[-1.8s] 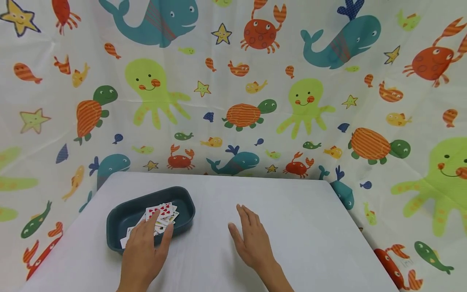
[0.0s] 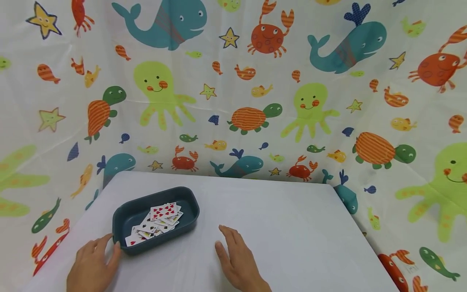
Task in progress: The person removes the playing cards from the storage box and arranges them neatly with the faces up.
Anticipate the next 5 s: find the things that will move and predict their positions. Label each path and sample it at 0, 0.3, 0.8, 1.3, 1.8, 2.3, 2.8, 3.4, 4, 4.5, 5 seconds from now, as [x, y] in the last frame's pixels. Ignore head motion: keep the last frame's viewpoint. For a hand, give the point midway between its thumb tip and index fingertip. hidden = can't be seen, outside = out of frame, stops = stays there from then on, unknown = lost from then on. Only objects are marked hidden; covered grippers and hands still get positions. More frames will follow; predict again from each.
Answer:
right hand: [214, 236] [203, 234] [180, 225] [164, 221] [156, 217] [155, 215] [157, 211] [155, 212] [155, 216] stops

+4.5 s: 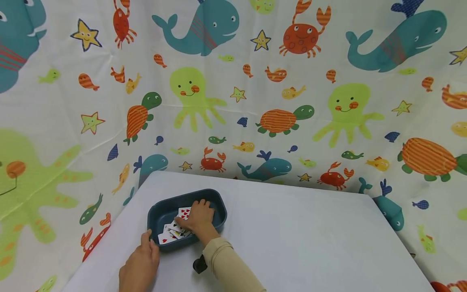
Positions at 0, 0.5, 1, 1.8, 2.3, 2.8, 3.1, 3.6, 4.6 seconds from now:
red hearts number card: [186, 213] [186, 214] [185, 208] [200, 209] [228, 205] [250, 205] [255, 208] [251, 216] [249, 217]
right hand: [184, 212] [182, 215] [181, 208] [192, 208] [220, 202] [241, 202] [246, 207] [246, 214] [242, 217]

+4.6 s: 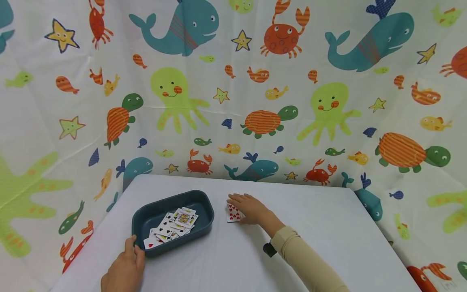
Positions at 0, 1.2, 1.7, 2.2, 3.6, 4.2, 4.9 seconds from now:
right hand: [229, 213] [231, 210] [235, 203] [226, 204] [182, 208] [170, 213] [167, 221]

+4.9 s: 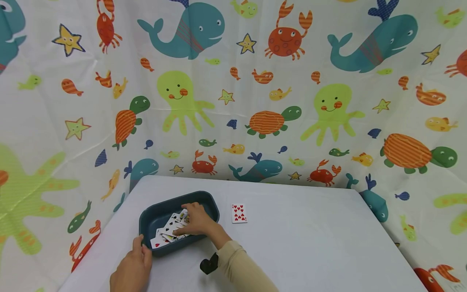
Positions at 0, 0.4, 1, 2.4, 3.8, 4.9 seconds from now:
black-suit face card: [186, 217] [185, 218] [184, 219] [184, 218] [179, 208] [191, 202]
left hand: [137, 246] [138, 246] [139, 245] [138, 246] [139, 235] [140, 238]
right hand: [173, 221] [173, 224] [176, 224] [179, 221] [178, 214] [189, 209]

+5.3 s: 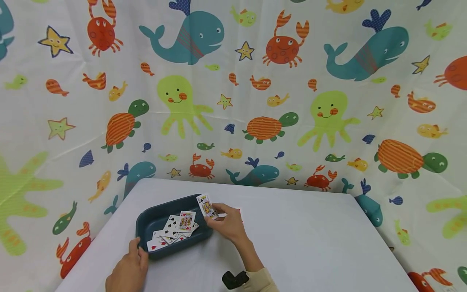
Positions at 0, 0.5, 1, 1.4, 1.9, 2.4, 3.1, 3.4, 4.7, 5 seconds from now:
black-suit face card: [207, 207] [232, 206] [246, 209] [254, 212] stops
right hand: [203, 213] [227, 211] [242, 215] [250, 218] [246, 221] [246, 223] [250, 214] [246, 208] [211, 205] [201, 205]

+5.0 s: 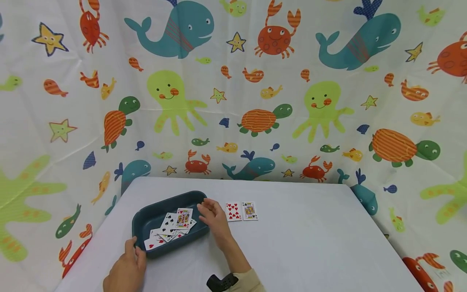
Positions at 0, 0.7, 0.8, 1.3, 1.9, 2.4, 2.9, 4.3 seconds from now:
right hand: [197, 204] [184, 205] [182, 205] [177, 207] [174, 210] [172, 214] [172, 219] [172, 225]

